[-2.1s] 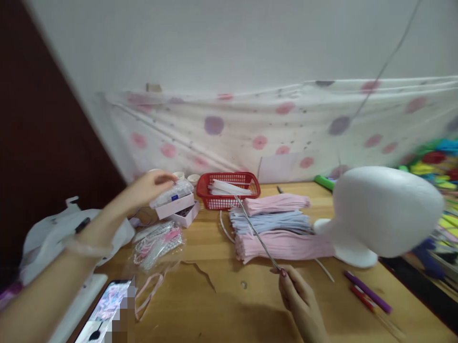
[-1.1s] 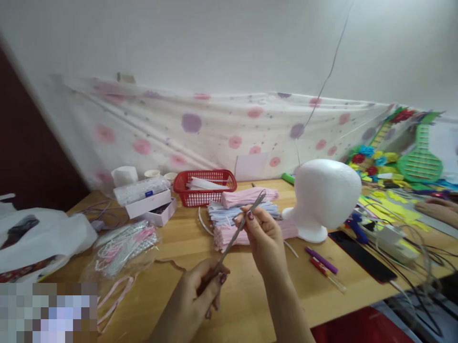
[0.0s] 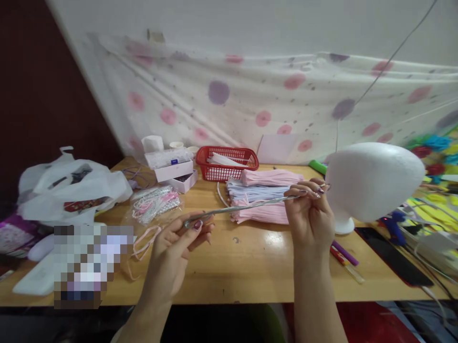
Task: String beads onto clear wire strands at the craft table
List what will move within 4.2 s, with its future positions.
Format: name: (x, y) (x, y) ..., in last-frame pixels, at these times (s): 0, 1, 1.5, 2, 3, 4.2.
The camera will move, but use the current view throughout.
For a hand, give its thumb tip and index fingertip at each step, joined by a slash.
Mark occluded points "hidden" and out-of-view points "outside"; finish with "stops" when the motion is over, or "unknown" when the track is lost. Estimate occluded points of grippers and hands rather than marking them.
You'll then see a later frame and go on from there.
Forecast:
bundle of clear silvery wire strands: (247, 206) (253, 222) (264, 217) (272, 214) (249, 206) (243, 224)
left hand: (203, 223)/(202, 214) (216, 239)/(222, 243) (222, 228)/(227, 246) (237, 245)/(244, 256) (217, 222)/(220, 221) (235, 159)/(225, 179)
right hand: (319, 179)/(325, 185) (315, 191)/(312, 193) (340, 159)/(324, 171) (332, 146)/(314, 162) (296, 180)/(304, 193) (260, 197)/(247, 197)

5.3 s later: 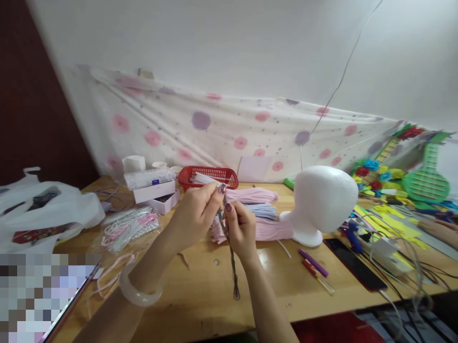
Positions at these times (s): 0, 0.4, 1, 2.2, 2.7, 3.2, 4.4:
bundle of clear silvery wire strands: (230, 243) (226, 224) (213, 212) (193, 218) (202, 256) (170, 204) (227, 195)
left hand: (222, 189)/(212, 208) (200, 171)/(203, 188) (179, 159)/(178, 172) (154, 152)/(161, 176) unknown
right hand: (227, 208)/(227, 225) (226, 210)/(223, 220) (235, 238)/(241, 270) (226, 268)/(234, 297) (205, 243)/(221, 256) (225, 212)/(237, 224) (273, 214)/(266, 235)

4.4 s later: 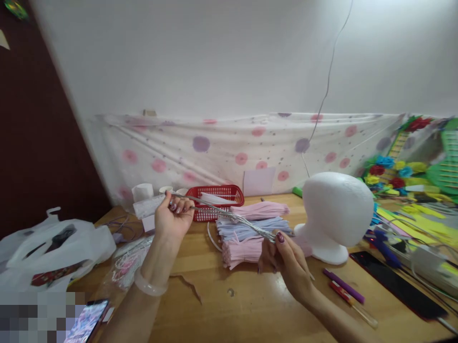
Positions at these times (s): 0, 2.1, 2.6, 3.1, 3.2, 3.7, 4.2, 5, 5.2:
bundle of clear silvery wire strands: (229, 215) hidden hidden (216, 278) (221, 269) (206, 246) (209, 237) (203, 248) (204, 247)

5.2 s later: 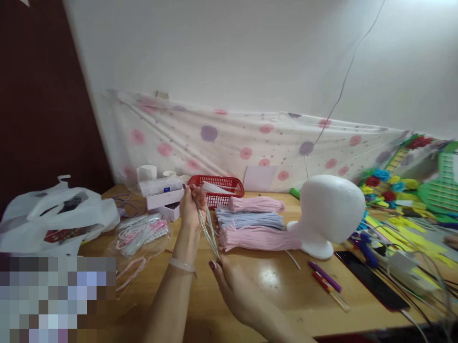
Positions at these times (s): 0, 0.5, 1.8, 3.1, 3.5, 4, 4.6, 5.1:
bundle of clear silvery wire strands: (208, 227) (205, 228) (214, 225) (207, 202) (213, 198) (223, 207) (229, 220) (225, 185)
left hand: (191, 186)/(193, 186) (190, 188)/(192, 185) (195, 172)/(190, 187) (188, 160)/(183, 176) (207, 179)/(208, 195) (222, 193)/(223, 198) (220, 199)/(221, 207) (205, 205)/(207, 206)
right hand: (210, 259)/(214, 277) (216, 260)/(208, 287) (242, 276)/(238, 283) (231, 230)/(228, 236) (224, 221)/(222, 227) (226, 208)/(227, 211) (234, 194)/(245, 207) (244, 200)/(246, 204)

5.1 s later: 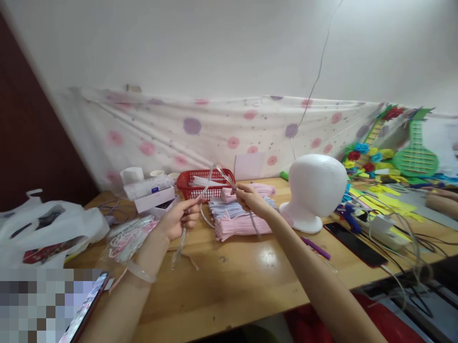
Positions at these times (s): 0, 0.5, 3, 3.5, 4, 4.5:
bundle of clear silvery wire strands: (213, 177) (209, 189) hidden hidden (169, 257) (158, 250)
single thin wire strand: hidden hidden (211, 214) (225, 221) (215, 231) (210, 244)
right hand: (234, 189)/(237, 193) (240, 204)/(237, 210) (250, 179)/(249, 185) (265, 166)/(273, 182) (250, 193)/(253, 204) (227, 219)/(231, 223)

